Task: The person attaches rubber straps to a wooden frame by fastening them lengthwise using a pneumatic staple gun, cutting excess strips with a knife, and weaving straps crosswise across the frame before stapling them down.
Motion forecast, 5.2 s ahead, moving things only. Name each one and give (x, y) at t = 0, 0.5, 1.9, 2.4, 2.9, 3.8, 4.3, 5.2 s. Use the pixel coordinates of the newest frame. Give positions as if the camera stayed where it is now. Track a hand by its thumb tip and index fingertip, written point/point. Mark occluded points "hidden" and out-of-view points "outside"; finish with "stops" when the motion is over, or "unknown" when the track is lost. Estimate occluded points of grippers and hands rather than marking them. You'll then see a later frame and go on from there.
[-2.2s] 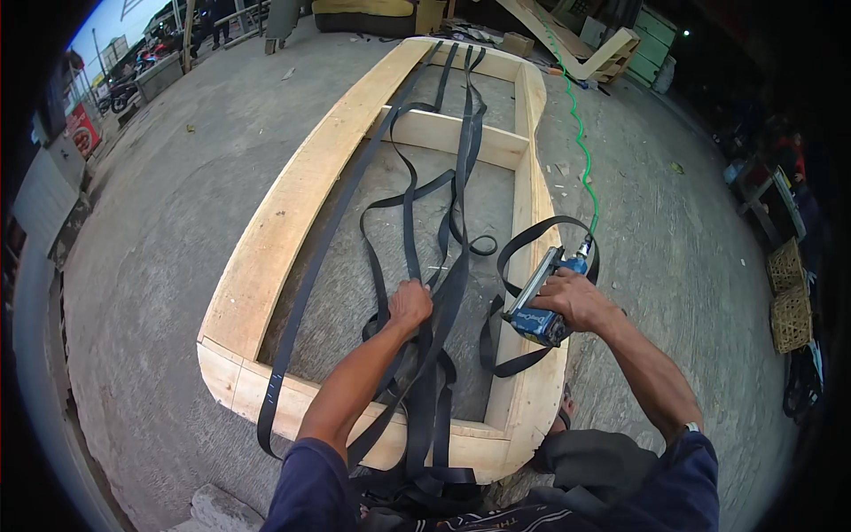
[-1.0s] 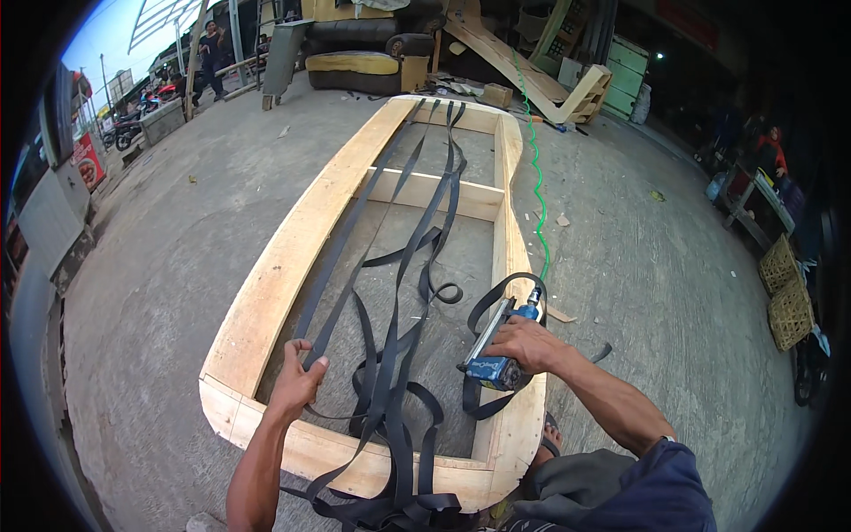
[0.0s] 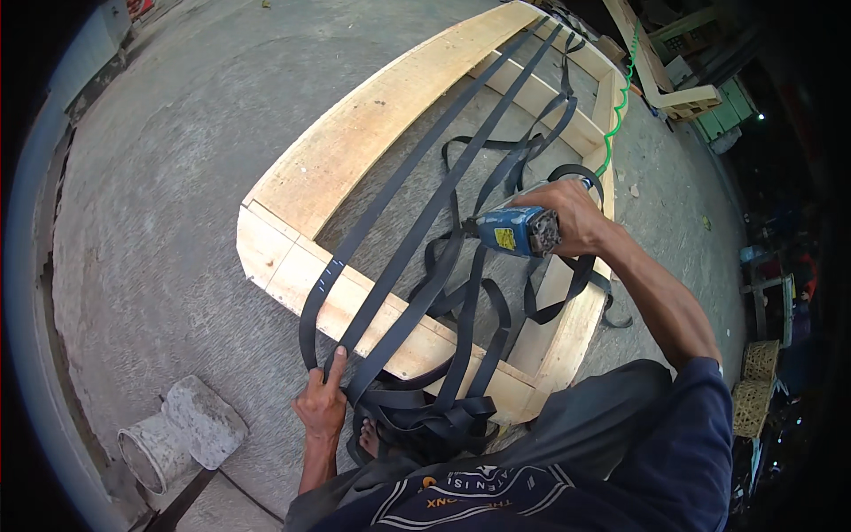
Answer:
blue pneumatic staple gun: (519, 229) (424, 278) (418, 293) (404, 306) (605, 251) (584, 275) (573, 265) (517, 250)
long black rubber strap: (436, 202) (434, 216) (440, 208) (437, 209) (448, 187) (426, 216) stops
long black rubber strap: (481, 199) (481, 199) (481, 199) (481, 199) (481, 199) (489, 157) (479, 153) (476, 217)
left hand: (326, 380)/(340, 347) (329, 394)/(341, 361) (341, 378)/(349, 354) (344, 378)/(353, 357) (362, 334)/(358, 316) (428, 201)/(435, 218) (415, 215)/(408, 215) (388, 358)/(390, 391)
right hand: (533, 242)/(508, 210) (433, 289)/(410, 266) (425, 302)/(412, 282) (412, 318)/(398, 300) (613, 261)/(596, 242) (588, 281)/(576, 270) (581, 272)/(565, 261) (530, 261)/(503, 234)

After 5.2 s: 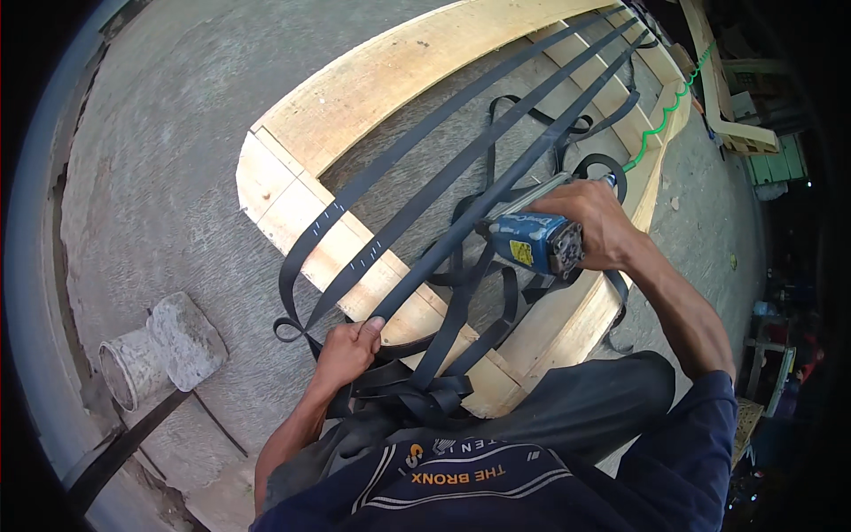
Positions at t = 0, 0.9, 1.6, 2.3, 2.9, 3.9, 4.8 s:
blue pneumatic staple gun: (539, 234) (464, 284) (451, 298) (591, 237) (667, 276) (638, 246) (625, 249)
long black rubber strap: (503, 186) (486, 193) (480, 188) (493, 187) (508, 183) stops
long black rubber strap: (550, 181) (550, 181) (550, 181) (550, 181) (540, 178) (533, 159) (560, 114)
left hand: (377, 315)/(373, 349) (379, 334)/(374, 362) (383, 330)/(375, 360) (367, 332)/(353, 353) (502, 209)/(495, 193) (372, 404)/(339, 414) (521, 164)/(506, 144)
right hand: (550, 250)/(528, 213) (476, 292)/(456, 267) (462, 305)/(448, 284) (602, 253)/(589, 224) (663, 282)/(671, 258) (642, 252)/(637, 238) (625, 250)/(617, 242)

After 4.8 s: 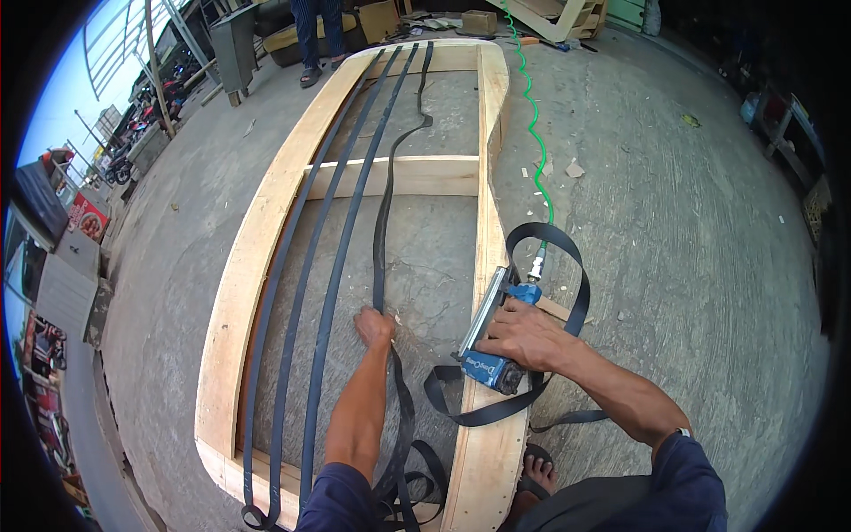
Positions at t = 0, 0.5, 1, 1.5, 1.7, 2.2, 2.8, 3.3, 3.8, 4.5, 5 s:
blue pneumatic staple gun: (499, 339) (495, 340) (501, 326) (446, 391) (397, 424) (347, 499) (364, 509) (378, 493) outside (343, 505) (356, 520)
long black rubber strap: (380, 239) (381, 234) (344, 291) (330, 415) (329, 433) (342, 416) (348, 412) (349, 386) (351, 401) (351, 390) (357, 397)
left hand: (390, 313)/(366, 307) (373, 336)/(365, 335) (317, 467)/(305, 462) outside outside outside outside outside stops
right hand: (498, 342)/(483, 341) (495, 345)/(480, 343) (508, 330)/(486, 327) (471, 398)/(424, 385) (417, 425)/(371, 411) (355, 504)/(332, 484) (373, 512)/(350, 496) (390, 498)/(373, 483) outside (348, 504)/(326, 490) (363, 523)/(346, 509)

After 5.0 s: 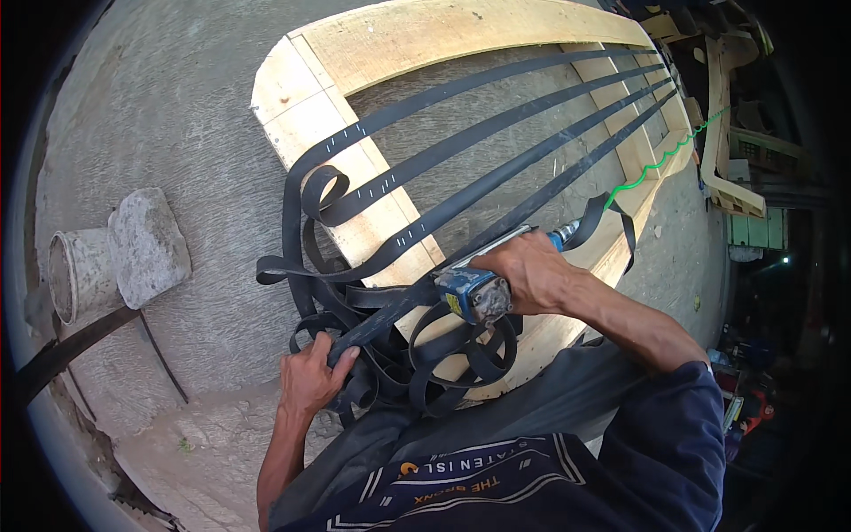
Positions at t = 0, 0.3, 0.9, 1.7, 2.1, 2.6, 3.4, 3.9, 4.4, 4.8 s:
blue pneumatic staple gun: (481, 285) (484, 275) (497, 266) (486, 297) (489, 289) (672, 189) (722, 228) (663, 204) (649, 196) (651, 212)
long black rubber strap: (552, 189) (557, 186) (560, 184) (554, 189) (558, 186) (587, 101) stops
shorter black rubber strap: (601, 203) (601, 203) (601, 203) (601, 203) (601, 203) (601, 203) (622, 189) (606, 264) (480, 251) (301, 292)
left hand: (353, 345)/(328, 350) (354, 332)/(332, 321) (395, 321)/(375, 310) (364, 341)/(340, 356) (362, 336)/(335, 351) (414, 294)/(400, 279) (621, 209)/(615, 192) (493, 351)/(484, 347) (85, 380)/(87, 387) unknown
right hand: (493, 293)/(476, 265) (494, 284)/(484, 257) (505, 280)/(489, 245) (494, 302)/(476, 274) (499, 299)/(488, 271) (672, 201)/(677, 174) (708, 220)/(731, 211) (662, 217)/(665, 198) (648, 198)/(652, 183) (658, 223)/(661, 208)

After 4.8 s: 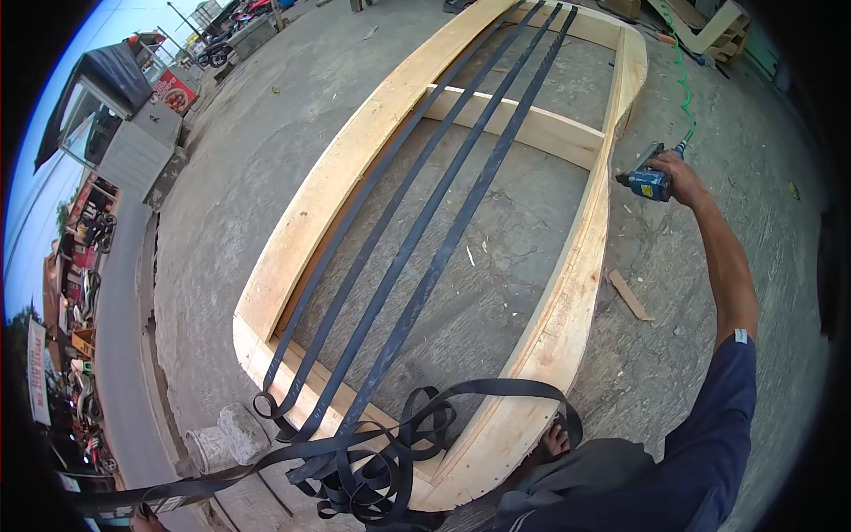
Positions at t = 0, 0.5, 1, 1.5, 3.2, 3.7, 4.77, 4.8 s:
blue pneumatic staple gun: (649, 177) (639, 194) (674, 47) stops
shorter black rubber strap: (359, 436) (395, 395) (465, 348) hidden hidden hidden hidden hidden
long knife with black handle: hidden hidden hidden hidden (620, 19) (660, 36) (729, 61) (726, 64)
left hand: (146, 494)/(144, 495) (148, 384)/(142, 377) unknown
right hand: (669, 180)/(654, 160) (639, 188)/(631, 179) (711, 413)/(717, 395) (743, 469)/(736, 460) (635, 29)/(633, 29) (674, 40)/(676, 42) (745, 72)/(745, 76) (740, 74)/(740, 79)

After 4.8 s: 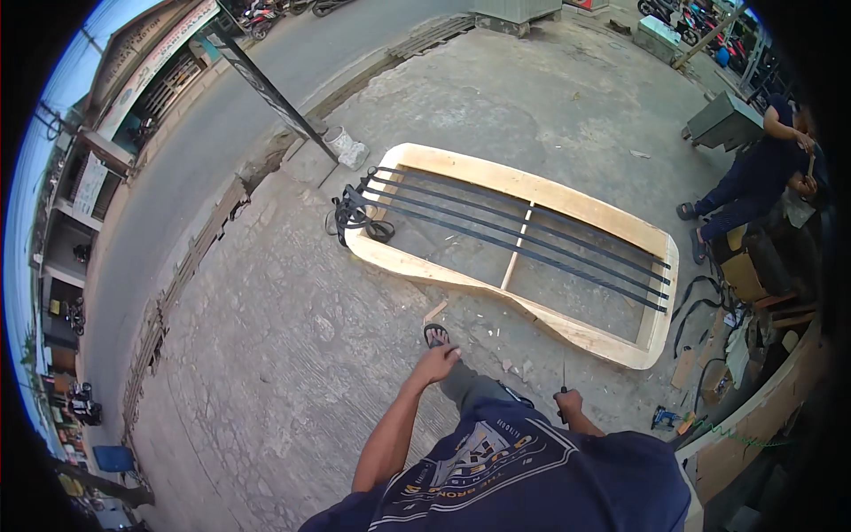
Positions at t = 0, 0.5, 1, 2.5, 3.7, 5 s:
long black rubber strap: (519, 221) (519, 221) (519, 221) (430, 192) stops
long black rubber strap: (515, 233) (515, 233) (515, 233) (515, 233) (421, 203) (414, 200)
long knife with black handle: (564, 388) (411, 243) (380, 211) (382, 188) (377, 201) (377, 204)
left hand: (459, 351)/(454, 348) (308, 390)/(310, 396) (322, 187)/(321, 192) (380, 179)/(382, 172) (372, 191)/(374, 186) (368, 197)/(366, 197)
right hand: (554, 397)/(556, 402) (406, 253)/(415, 263) (371, 217)/(375, 228) (377, 195)/(382, 202) (371, 209)/(376, 215) (370, 214)/(373, 220)

